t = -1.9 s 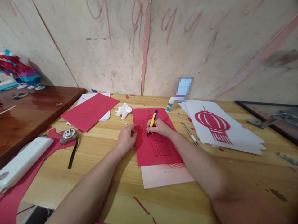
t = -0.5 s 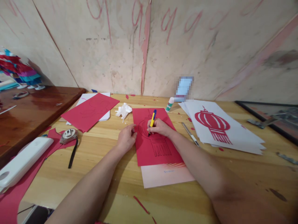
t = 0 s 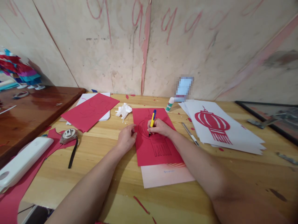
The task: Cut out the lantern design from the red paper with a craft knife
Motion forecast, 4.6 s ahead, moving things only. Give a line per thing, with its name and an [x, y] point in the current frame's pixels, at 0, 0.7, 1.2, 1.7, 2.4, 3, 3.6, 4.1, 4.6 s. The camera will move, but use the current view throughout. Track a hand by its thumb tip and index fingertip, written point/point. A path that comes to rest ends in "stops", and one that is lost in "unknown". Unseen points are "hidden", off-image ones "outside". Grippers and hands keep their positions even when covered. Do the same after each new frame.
yellow and blue craft knife: [152, 122] [153, 122] [153, 121] [153, 122] [159, 115] [157, 116] stops
left hand: [134, 134]/[137, 126] [134, 134]/[137, 127] [134, 134]/[137, 127] [134, 134]/[137, 127] [134, 132]/[135, 126] [136, 134]/[140, 129] [138, 134]/[143, 131] stops
right hand: [147, 131]/[150, 130] [146, 129]/[149, 128] [145, 129]/[148, 129] [146, 130]/[150, 129] [150, 118]/[151, 118] stops

